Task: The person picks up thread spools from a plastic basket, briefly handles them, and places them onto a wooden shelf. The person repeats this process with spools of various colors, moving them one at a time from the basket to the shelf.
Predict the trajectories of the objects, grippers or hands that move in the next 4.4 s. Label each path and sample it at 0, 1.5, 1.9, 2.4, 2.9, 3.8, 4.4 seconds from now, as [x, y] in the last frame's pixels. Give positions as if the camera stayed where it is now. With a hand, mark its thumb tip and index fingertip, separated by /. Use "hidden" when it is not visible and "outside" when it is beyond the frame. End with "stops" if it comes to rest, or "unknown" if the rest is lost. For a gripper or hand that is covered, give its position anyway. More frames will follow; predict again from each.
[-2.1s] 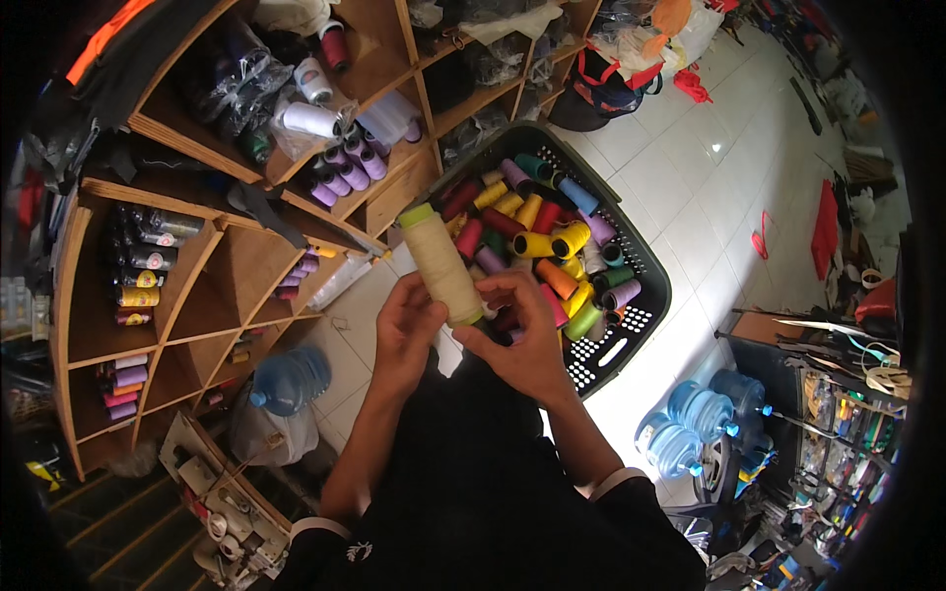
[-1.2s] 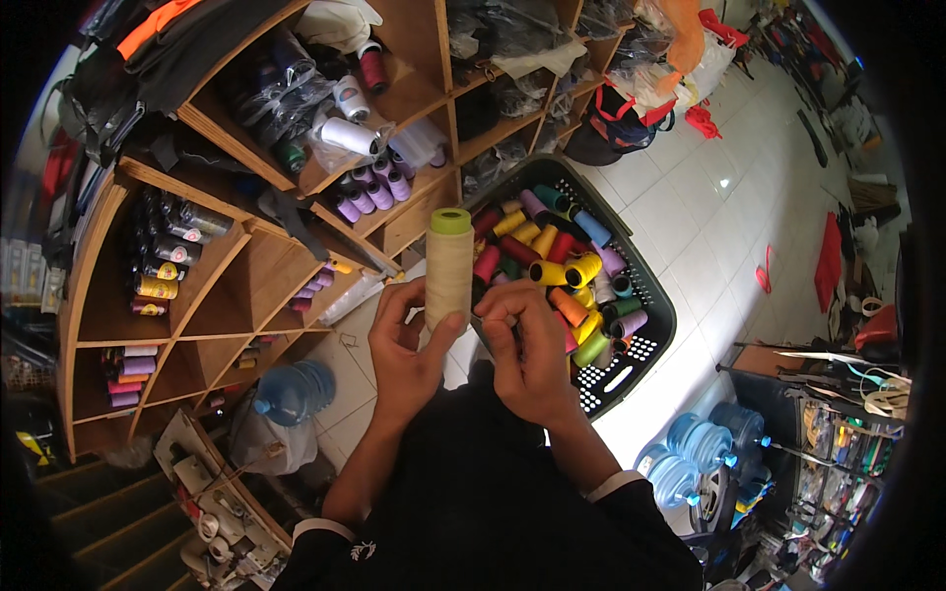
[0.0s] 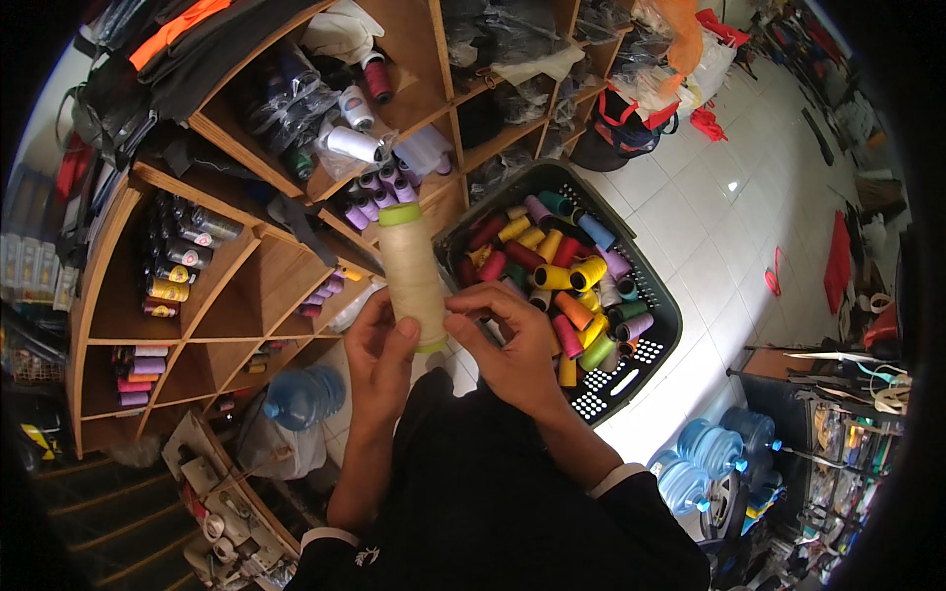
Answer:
cream thread spool with green core: [412, 276] [447, 289] [451, 290] [453, 291] [454, 271] [489, 279] [480, 286]
left hand: [412, 321]/[410, 285] [467, 334]/[459, 295] [457, 322]/[426, 276] [454, 323]/[430, 274] [444, 308]/[452, 272] [506, 331]/[476, 290] [506, 329]/[469, 291]
right hand: [452, 322]/[456, 308] [467, 324]/[483, 312] [459, 340]/[454, 323] [472, 324]/[468, 317] [463, 325]/[478, 275] [523, 310]/[533, 291] [539, 299]/[546, 292]

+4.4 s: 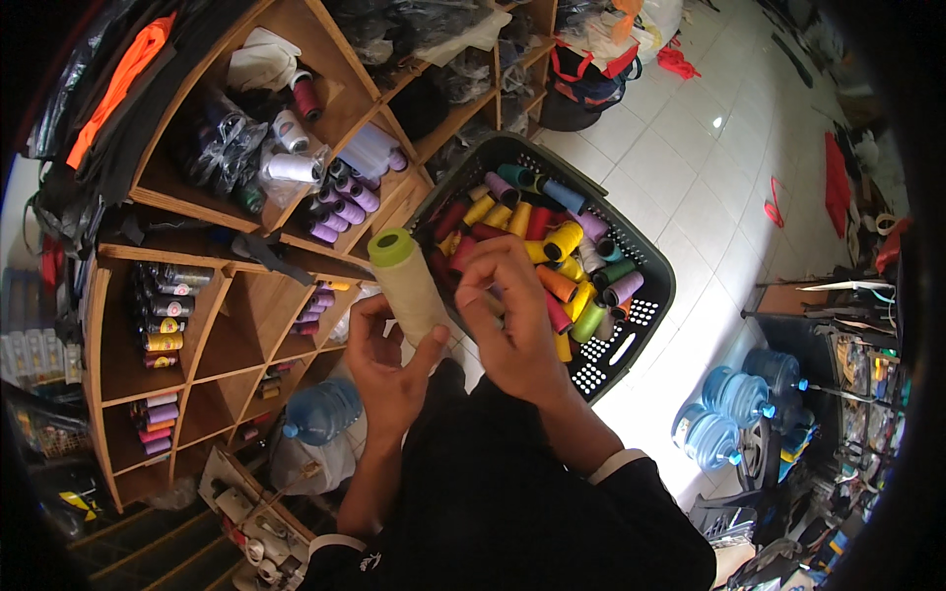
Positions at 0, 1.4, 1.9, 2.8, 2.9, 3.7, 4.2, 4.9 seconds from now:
cream thread spool with green core: [409, 290] [343, 342] [267, 423] [247, 528] [244, 528] [167, 496] [146, 444] [143, 427]
left hand: [445, 329]/[400, 297] [380, 390]/[338, 351] [297, 459]/[269, 431] [260, 542]/[245, 534] [256, 541]/[243, 533] [174, 500]/[167, 501] [152, 451]/[148, 446] [150, 438]/[146, 430]
right hand: [465, 294]/[471, 286] [388, 371]/[389, 364] [295, 446]/[291, 439] [256, 536]/[243, 527] [252, 536]/[240, 526] [176, 506]/[165, 491] [151, 470]/[147, 440] [142, 449]/[141, 422]

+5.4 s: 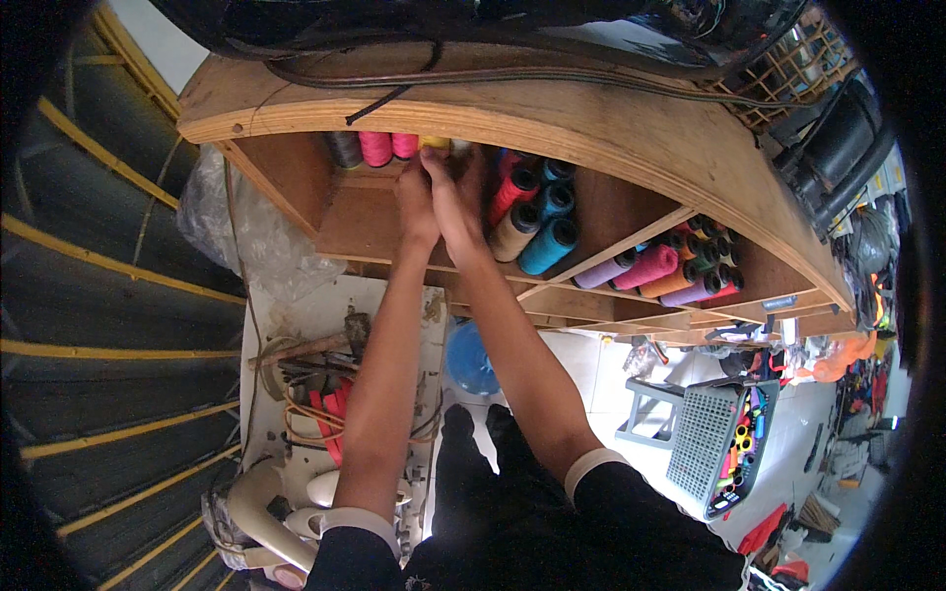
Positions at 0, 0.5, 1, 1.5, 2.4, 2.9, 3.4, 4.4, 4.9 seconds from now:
left hand: [447, 166]/[444, 153] [381, 156]/[382, 153] [384, 161]/[383, 155] [473, 291]/[449, 280] [513, 435]/[502, 435] [596, 430]/[586, 426] [639, 410]/[635, 406] [627, 444]/[621, 445] [607, 463]/[603, 465]
right hand: [429, 154]/[468, 132] [418, 152]/[427, 149] [388, 168]/[397, 160] [466, 396]/[474, 388] [584, 505]/[579, 505] [678, 487]/[677, 486] [710, 442]/[711, 441] [707, 448]/[709, 442] [715, 412]/[710, 419]

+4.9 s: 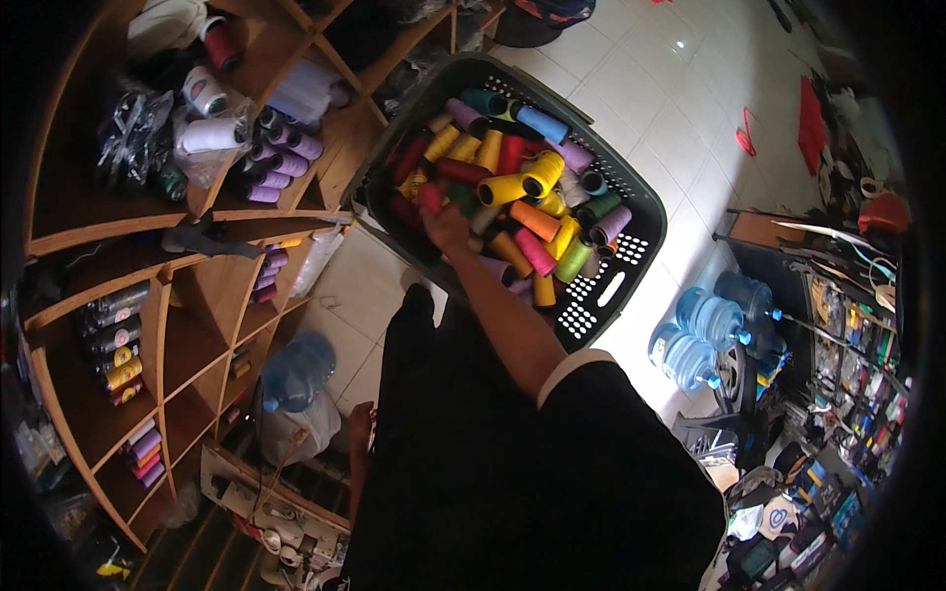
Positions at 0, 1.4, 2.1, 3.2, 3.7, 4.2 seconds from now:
red thread spool: [430, 198] [581, 286] stops
dark green thread spool: [463, 198] [463, 198] [453, 213] [620, 256] stops
pink thread spool: [534, 251] [534, 251] [534, 251] [534, 251] [531, 259] [430, 291]
left hand: [370, 403]/[373, 403] [371, 399]/[373, 397] [379, 407]/[380, 405] [366, 373]/[369, 370] [370, 354]/[372, 352] [427, 297]/[429, 275]
right hand: [422, 212]/[450, 207] [442, 215]/[457, 205] [448, 231]/[470, 204] [557, 269]/[571, 254] [537, 273]/[537, 267] [452, 328]/[460, 288]

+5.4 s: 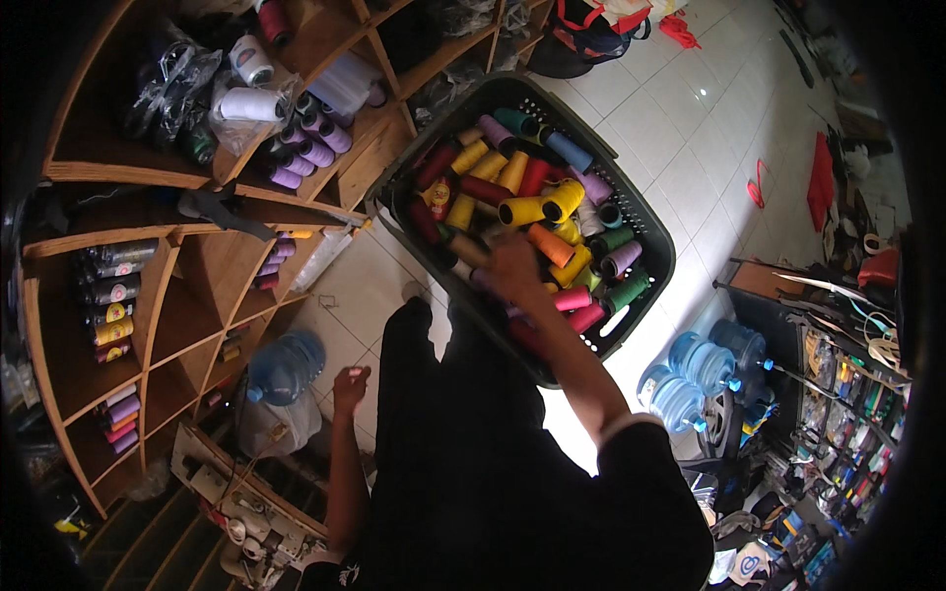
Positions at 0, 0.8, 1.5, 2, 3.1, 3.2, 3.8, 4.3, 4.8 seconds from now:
yellow thread spool: hidden hidden hidden hidden [502, 260] [504, 272] [474, 235] stops
yellow thread spool with black core: [489, 167] [489, 167] [489, 167] [489, 167] [489, 167] [489, 167] [492, 168] [489, 188] [447, 279]
left hand: [368, 369]/[364, 374] [373, 433]/[379, 443] [373, 437]/[379, 445] [364, 406]/[367, 414] [357, 343]/[359, 345] [359, 337]/[360, 337] [362, 414]/[364, 416] [352, 325]/[354, 320] [437, 296]/[437, 240]
right hand: [488, 264]/[495, 253] [478, 233]/[478, 224] [470, 238]/[474, 233] [475, 241]/[491, 235] [529, 251]/[527, 236] [525, 258]/[522, 245] [469, 178]/[483, 162] [478, 211]/[496, 189] [466, 322]/[497, 260]

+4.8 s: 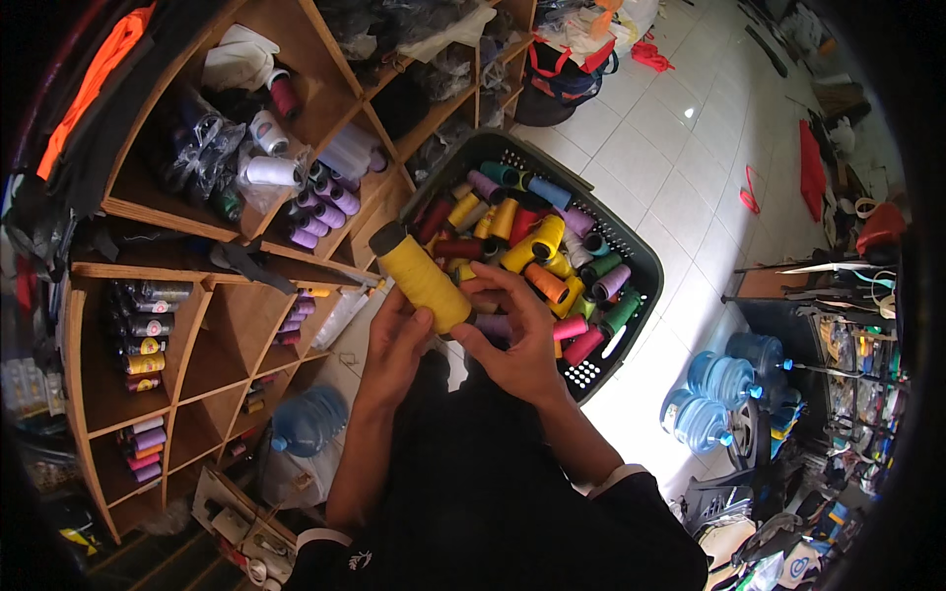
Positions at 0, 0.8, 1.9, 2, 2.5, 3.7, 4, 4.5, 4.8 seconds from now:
yellow thread spool with black core: [421, 279] [377, 282] [355, 285] [351, 286] [335, 298] [289, 331] [243, 400] [231, 547] [244, 584]
left hand: [428, 313]/[429, 272] [369, 307]/[392, 276] [323, 310]/[378, 284] [326, 312]/[376, 284] [325, 325]/[357, 284] [313, 349]/[315, 316] [289, 398]/[265, 377] [259, 534]/[241, 526] [266, 571]/[255, 568]
right hand: [453, 331]/[472, 277] [467, 305]/[476, 302] [425, 314]/[433, 315] [426, 308]/[434, 310] [396, 316]/[398, 310] [364, 352]/[347, 329] [319, 396]/[293, 371] [265, 524]/[242, 516] [267, 564]/[249, 560]

